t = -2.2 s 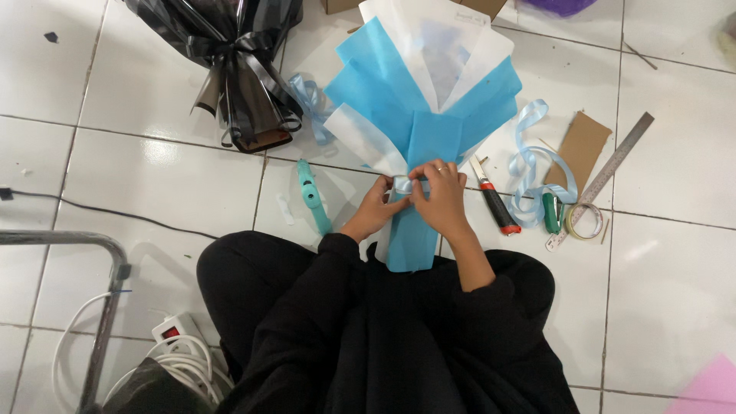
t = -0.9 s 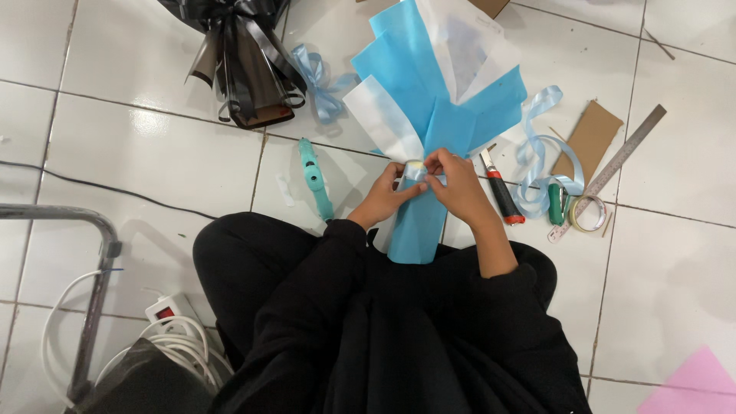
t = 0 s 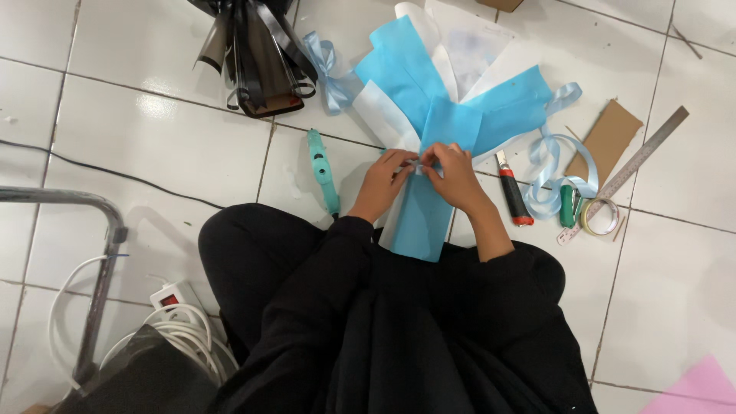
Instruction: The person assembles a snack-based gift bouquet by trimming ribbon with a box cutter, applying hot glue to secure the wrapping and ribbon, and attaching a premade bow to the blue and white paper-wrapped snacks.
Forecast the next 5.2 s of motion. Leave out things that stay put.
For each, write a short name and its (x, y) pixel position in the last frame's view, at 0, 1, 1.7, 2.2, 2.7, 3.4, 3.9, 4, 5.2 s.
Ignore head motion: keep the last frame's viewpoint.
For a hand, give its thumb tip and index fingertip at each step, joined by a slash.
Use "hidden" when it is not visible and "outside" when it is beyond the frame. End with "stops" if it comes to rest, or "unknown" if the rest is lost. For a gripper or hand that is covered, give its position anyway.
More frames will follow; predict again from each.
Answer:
teal hot glue gun: (322, 170) (322, 170) (322, 170) (322, 170) (322, 170) (318, 164) (512, 218) (510, 215) (465, 183)
left hand: (411, 165)/(418, 156) (411, 164)/(414, 162) (411, 162)/(411, 156) (407, 154)/(406, 148) (419, 173)/(414, 161) (277, 187)/(279, 180) (420, 198)/(430, 176) (439, 203)/(442, 173) (438, 213)/(433, 180)
right hand: (423, 171)/(424, 164) (420, 170)/(437, 165) (451, 166)/(450, 157) (466, 165)/(469, 156) (458, 186)/(461, 177) (309, 186)/(330, 162) (489, 223)/(480, 216) (488, 221)/(488, 211) (451, 182)/(448, 199)

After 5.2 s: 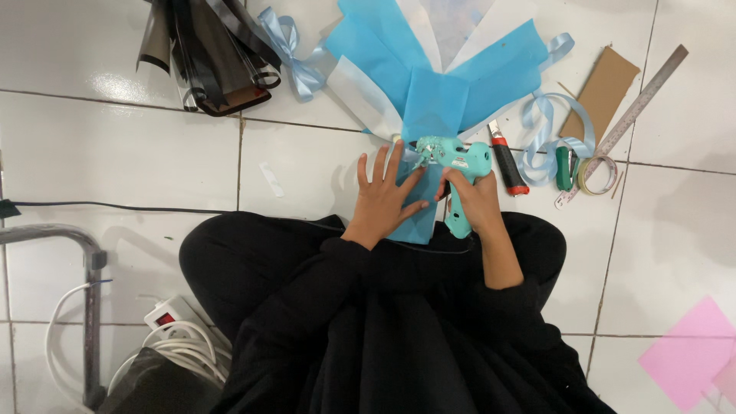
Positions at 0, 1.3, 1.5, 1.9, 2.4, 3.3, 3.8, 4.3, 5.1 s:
teal hot glue gun: (458, 168) (381, 157) (299, 157) (292, 168) stops
left hand: (431, 200)/(423, 165) (329, 199)/(346, 178) (281, 193)/(291, 191) (363, 177)/(366, 169) (406, 153)/(404, 147) (402, 146)/(405, 149) (407, 139)/(404, 138) (405, 136)/(401, 136) (398, 133)/(391, 143)
right hand: (443, 168)/(441, 186) (357, 179)/(369, 171) (286, 179)/(308, 160) (386, 187)/(388, 183) (455, 155)/(456, 154) (450, 157)/(452, 157) (453, 152)/(454, 150) (454, 142)/(454, 141) (450, 144)/(455, 145)

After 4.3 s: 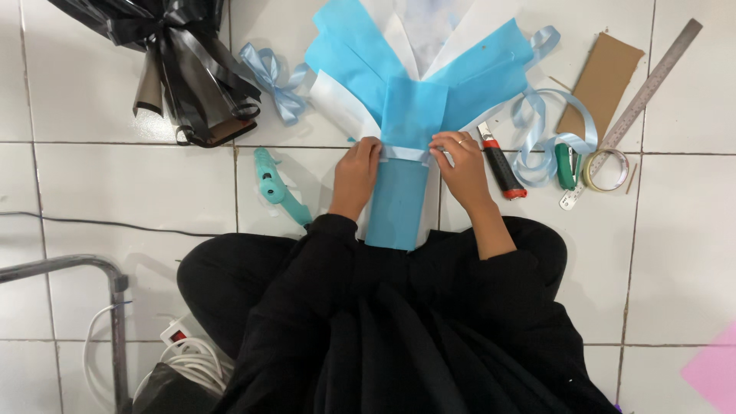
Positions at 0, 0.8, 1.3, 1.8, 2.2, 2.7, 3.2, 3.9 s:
blue and white snack bouquet: (413, 97) (413, 98) (413, 100) (411, 96) (413, 93) (413, 79) (400, 99) (410, 90)
light blue ribbon bow: (276, 85) (276, 85) (276, 85) (276, 85) (276, 85) (276, 85) (276, 85) (310, 101)
left hand: (379, 149)/(376, 149) (371, 146)/(369, 156) (402, 179)/(407, 156) (387, 183)/(369, 168) (398, 197)/(386, 180) (436, 233)/(409, 194) (386, 185)/(370, 164) (362, 151)/(329, 127)
right hand: (431, 150)/(431, 149) (425, 153)/(431, 153) (439, 177)/(415, 159) (415, 191)/(418, 165) (434, 163)/(451, 150) (403, 189)/(417, 164) (407, 163)/(416, 155) (360, 129)/(362, 113)

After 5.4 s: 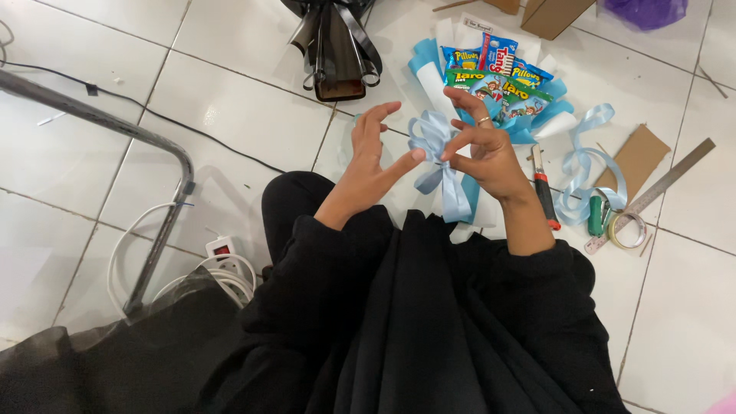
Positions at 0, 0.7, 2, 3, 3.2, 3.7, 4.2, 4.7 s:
teal hot glue gun: hidden (369, 149) (357, 129) (376, 142) (368, 144) stops
light blue ribbon bow: (439, 155) (290, 114) (303, 103) (295, 96) (293, 93) (417, 122) (494, 157) (517, 142)
left hand: (423, 152)/(401, 108) (287, 117)/(276, 113) (304, 102)/(295, 109) (291, 101)/(283, 107) (289, 97)/(280, 102) (414, 134)/(397, 154) (470, 166)/(470, 162) (487, 143)/(469, 132)
right hand: (437, 161)/(440, 157) (356, 172)/(379, 138) (350, 145)/(347, 144) (369, 159)/(371, 148) (369, 167)/(380, 138) (408, 145)/(418, 143) (497, 165)/(497, 166) (523, 148)/(525, 155)

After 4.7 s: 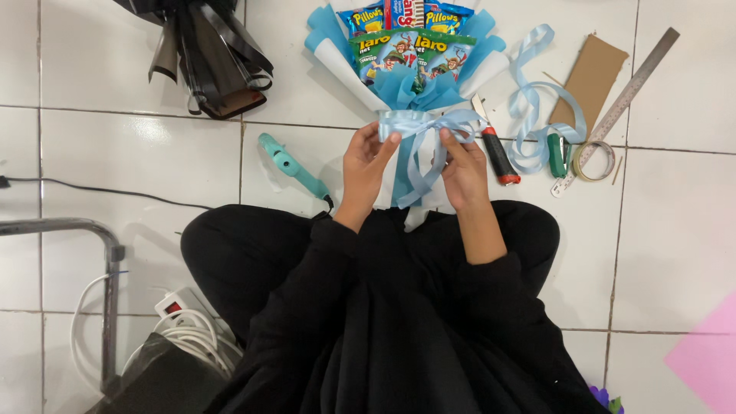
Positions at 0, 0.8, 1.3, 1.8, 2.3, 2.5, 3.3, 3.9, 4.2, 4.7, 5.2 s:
light blue ribbon bow: (428, 127) (410, 114) (409, 110) (409, 111) (409, 111) (409, 110) (412, 111) (406, 111) (407, 113) (407, 120) (406, 131)
left hand: (397, 136)/(379, 122) (386, 116)/(380, 106) (398, 116)/(386, 97) (423, 140)/(405, 112) (428, 143)/(406, 109) (429, 143)/(406, 110) (429, 145)/(403, 113) (393, 145)/(386, 124) (412, 149)/(401, 143) (386, 165)/(374, 153) (382, 225)/(371, 223)
right hand: (440, 128)/(445, 134) (427, 118)/(437, 123) (423, 115)/(431, 121) (423, 113)/(431, 122) (424, 115)/(430, 124) (423, 113)/(429, 122) (429, 110)/(442, 106) (428, 119)/(416, 111) (424, 122)/(413, 115) (414, 162)/(425, 161) (404, 175)/(422, 166)

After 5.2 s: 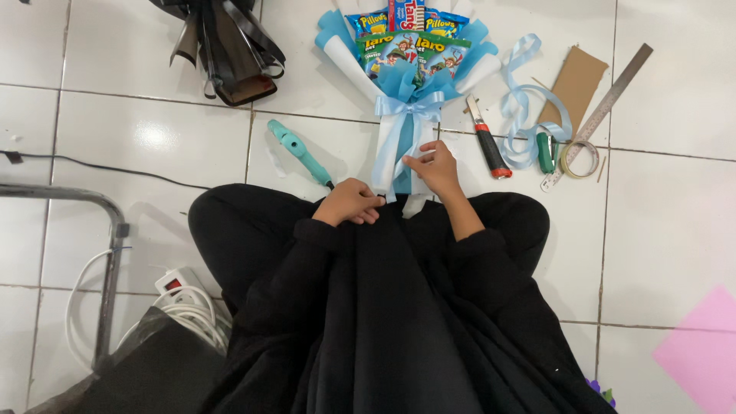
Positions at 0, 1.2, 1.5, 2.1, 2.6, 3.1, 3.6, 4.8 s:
blue and white snack bouquet: (408, 79) (408, 79) (408, 79) (408, 79) (408, 79) (409, 74) (427, 64) (409, 88)
left hand: (383, 200)/(373, 201) (405, 131)/(407, 103) (408, 136)/(405, 102) (413, 135)/(407, 104) (353, 72)/(338, 75) (343, 0)/(338, 49) (297, 20)/(357, 11) (340, 4)/(343, 35)
right hand: (405, 157)/(422, 152) (429, 130)/(422, 106) (427, 133)/(420, 104) (429, 135)/(423, 103) (490, 76)/(484, 94) (508, 31)/(462, 41) (564, 35)/(509, 10) (522, 45)/(471, 43)

